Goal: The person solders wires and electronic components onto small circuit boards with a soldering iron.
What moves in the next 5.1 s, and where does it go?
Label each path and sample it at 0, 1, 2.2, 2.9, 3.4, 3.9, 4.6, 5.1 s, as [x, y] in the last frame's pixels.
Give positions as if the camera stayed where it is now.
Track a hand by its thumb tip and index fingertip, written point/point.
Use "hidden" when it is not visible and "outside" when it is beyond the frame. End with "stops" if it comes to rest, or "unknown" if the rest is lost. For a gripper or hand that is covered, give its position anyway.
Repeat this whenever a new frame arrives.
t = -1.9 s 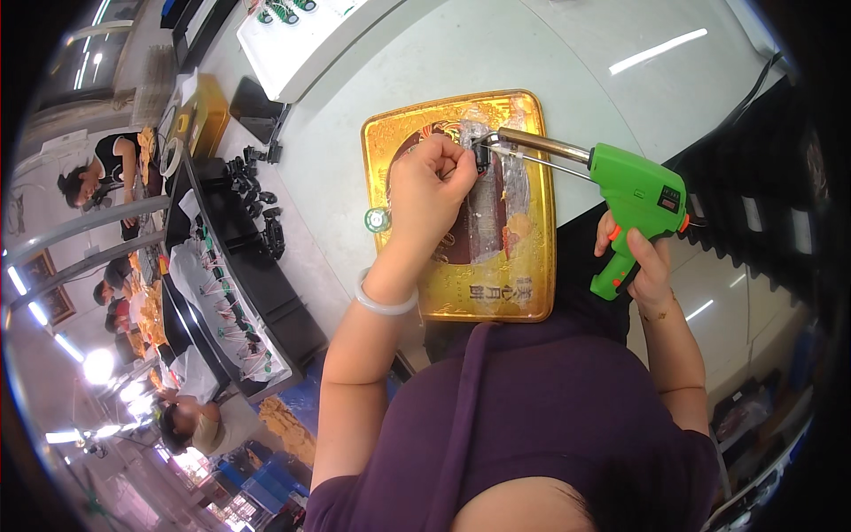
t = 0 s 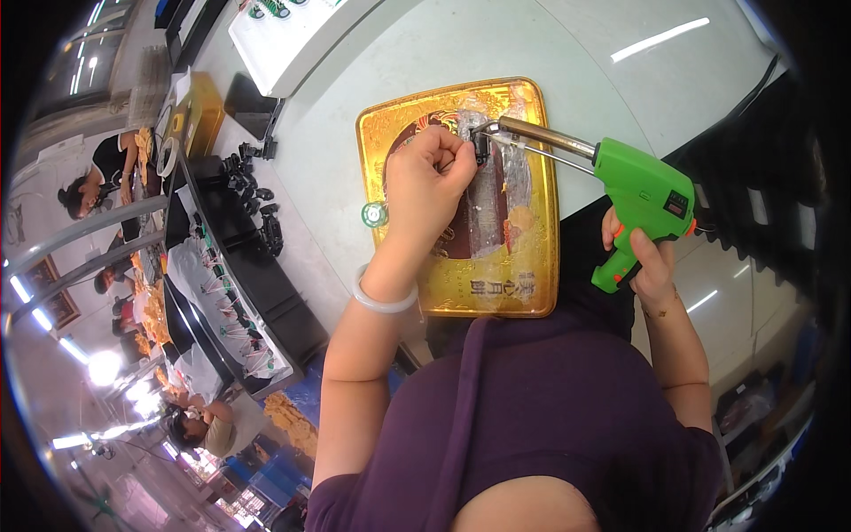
green soldering gun: [642, 189] [666, 160] [643, 191] [658, 182] [659, 178] [659, 177] [670, 166] [631, 155]
right hand: [636, 233]/[614, 218] [683, 205]/[628, 173] [652, 239]/[605, 208] [671, 229]/[620, 197] [676, 225]/[621, 196] [676, 222]/[622, 194] [689, 212]/[632, 183] [655, 206]/[589, 172]

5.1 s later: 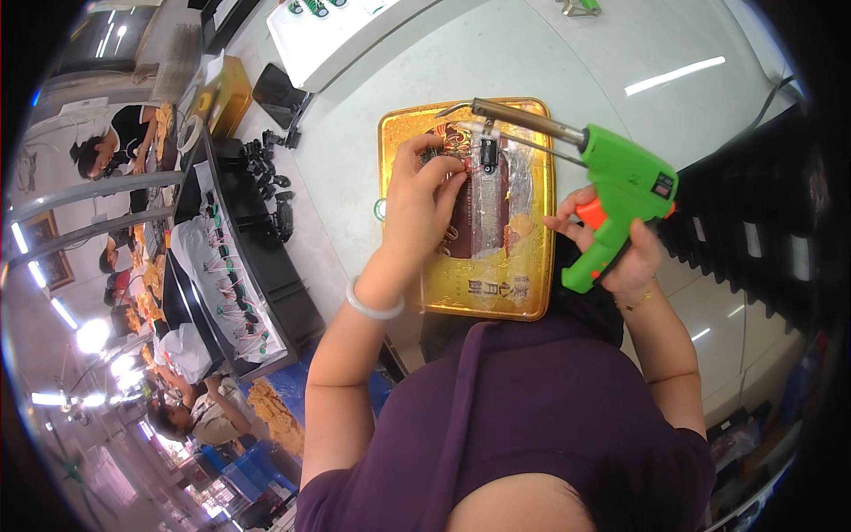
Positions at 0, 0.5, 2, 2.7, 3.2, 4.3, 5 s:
green soldering gun: [628, 176] [628, 210] [625, 200] [624, 209] [627, 214] [589, 50] [593, 52]
gold tin lid: [469, 210] [457, 212] [451, 211] [451, 211] [451, 211] [451, 211] [434, 214]
wired circuit board assembly with black socket: [488, 154] [474, 165] hidden hidden hidden [473, 163] [407, 166]
right hand: [647, 223]/[588, 189] [633, 265]/[578, 214] [647, 242]/[601, 230] [641, 248]/[601, 247] [642, 260]/[600, 241] [628, 87]/[611, 32] [545, 202]/[540, 152]

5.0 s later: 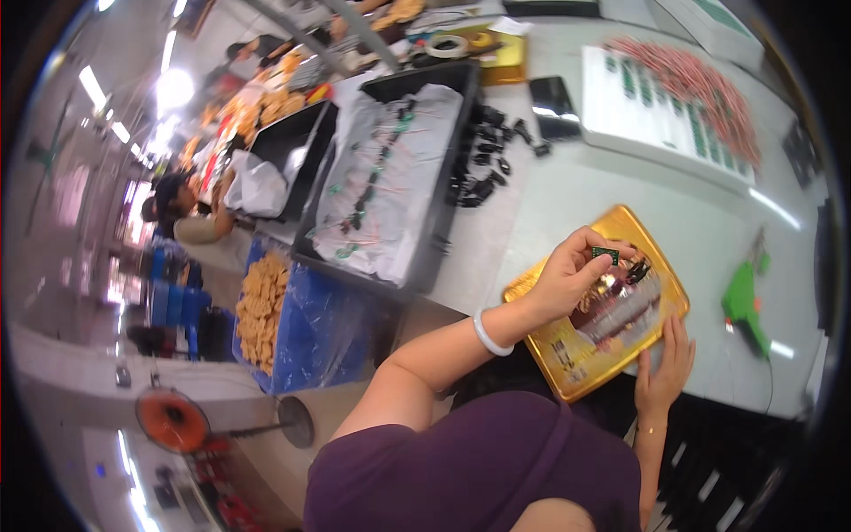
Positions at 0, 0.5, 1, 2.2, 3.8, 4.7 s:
wired circuit board assembly with black socket: [634, 271] [294, 174] [326, 217] [325, 226] [334, 238] [342, 222]
left hand: [604, 262]/[608, 253] [269, 149]/[273, 146] [312, 204]/[312, 203] [304, 214]/[300, 199] [310, 220]/[311, 218] [315, 204]/[323, 209]

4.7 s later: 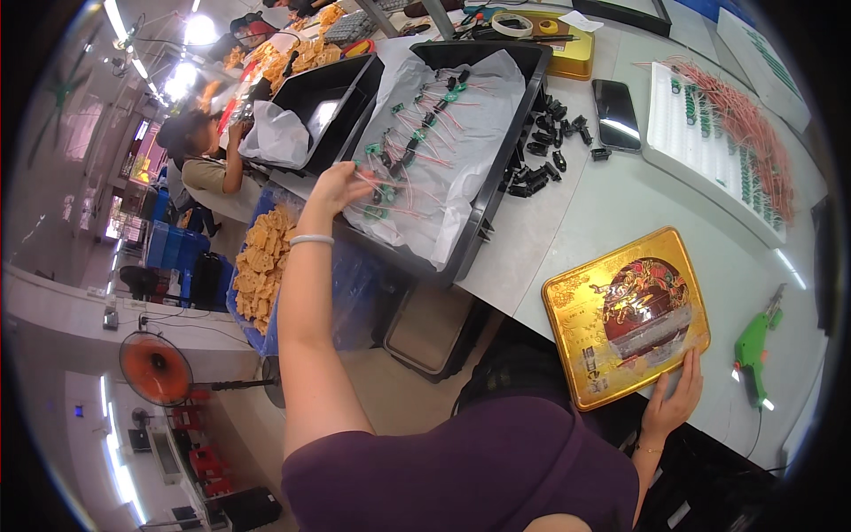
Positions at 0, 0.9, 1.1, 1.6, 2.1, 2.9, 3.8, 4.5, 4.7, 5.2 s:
pile of black plastic sockets: [545, 144] [545, 144] [545, 144] [545, 144] [545, 144] [539, 165] [615, 191] [616, 181] stops
black plastic socket: hidden hidden hidden hidden hidden hidden hidden hidden [582, 223] [589, 287]
left hand: [350, 160]/[357, 166] [377, 189]/[377, 185] [398, 166]/[395, 150] [455, 120]/[455, 97] [644, 309]/[656, 268] [601, 158]/[578, 134] [589, 190]/[598, 163] [591, 206]/[590, 200] [576, 233]/[579, 224] [582, 291]/[593, 278]
right hand: [670, 375]/[693, 351] [668, 375]/[692, 351] [669, 373]/[693, 350] [656, 379]/[685, 356] [659, 376]/[688, 359] [661, 380]/[673, 372] [619, 224]/[613, 207] [622, 225]/[616, 214] stops

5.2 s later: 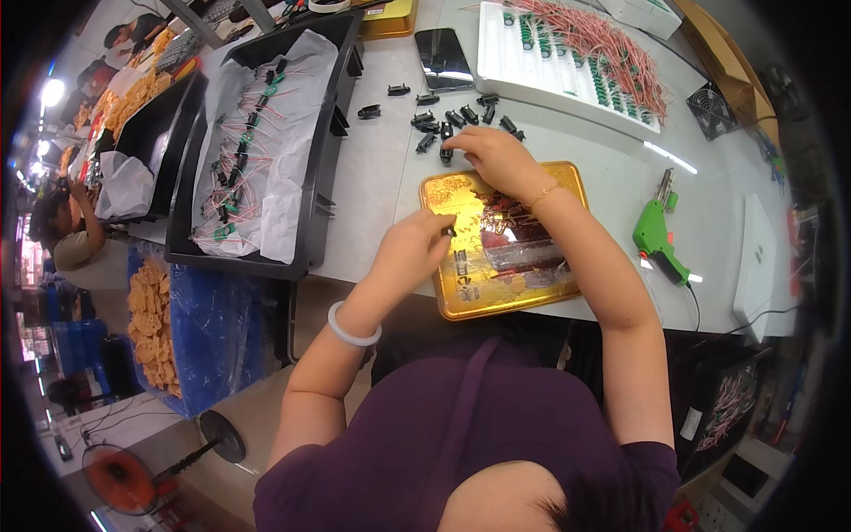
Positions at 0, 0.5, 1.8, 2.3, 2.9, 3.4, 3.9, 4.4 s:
black plastic socket: [449, 231] [444, 218] [459, 261] [468, 257] stops
black plastic socket: [447, 152] [474, 195] [478, 260] [489, 254] stops
black plastic socket: hidden hidden hidden hidden [488, 193] [526, 253] [519, 258] [518, 252]
black plastic socket: hidden hidden hidden hidden [550, 209] [546, 252] [535, 258] [532, 251]
left hand: [444, 238]/[451, 221] [436, 227]/[450, 210] [451, 276]/[448, 263] [446, 235]/[438, 211] [479, 199]/[475, 192] [503, 262]/[507, 245] [502, 269]/[503, 253] [502, 265]/[501, 253]
right hand: [468, 158]/[454, 156] [475, 199]/[474, 187] [491, 272]/[484, 259] [506, 185]/[511, 165] [547, 215]/[545, 202] [547, 259]/[546, 244] [538, 266]/[536, 254] [536, 262]/[535, 251]

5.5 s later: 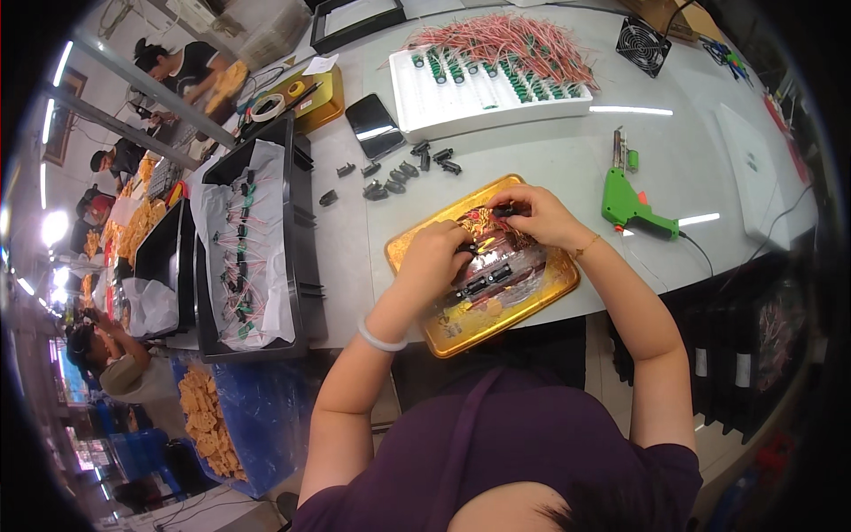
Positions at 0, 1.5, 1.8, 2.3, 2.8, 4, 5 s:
black plastic socket: [468, 247] [524, 256] [524, 260] [525, 250] stops
black plastic socket: [504, 210] [543, 249] [543, 250] [543, 243] stops
black plastic socket: hidden hidden [448, 166] [447, 162] [479, 211] [461, 303] [461, 304]
black plastic socket: hidden hidden hidden hidden [405, 186] [442, 311] [437, 313]
left hand: [466, 256]/[466, 244] [526, 267]/[520, 257] [526, 272]/[518, 244] [428, 263]/[416, 242] [402, 192]/[408, 183] [444, 320]/[443, 305] [386, 231]/[389, 207]
right hand: [509, 223]/[500, 211] [551, 256]/[546, 243] [551, 261]/[544, 235] [460, 173]/[457, 163] [489, 210]/[483, 199] [477, 311]/[470, 298] [445, 194]/[431, 182]

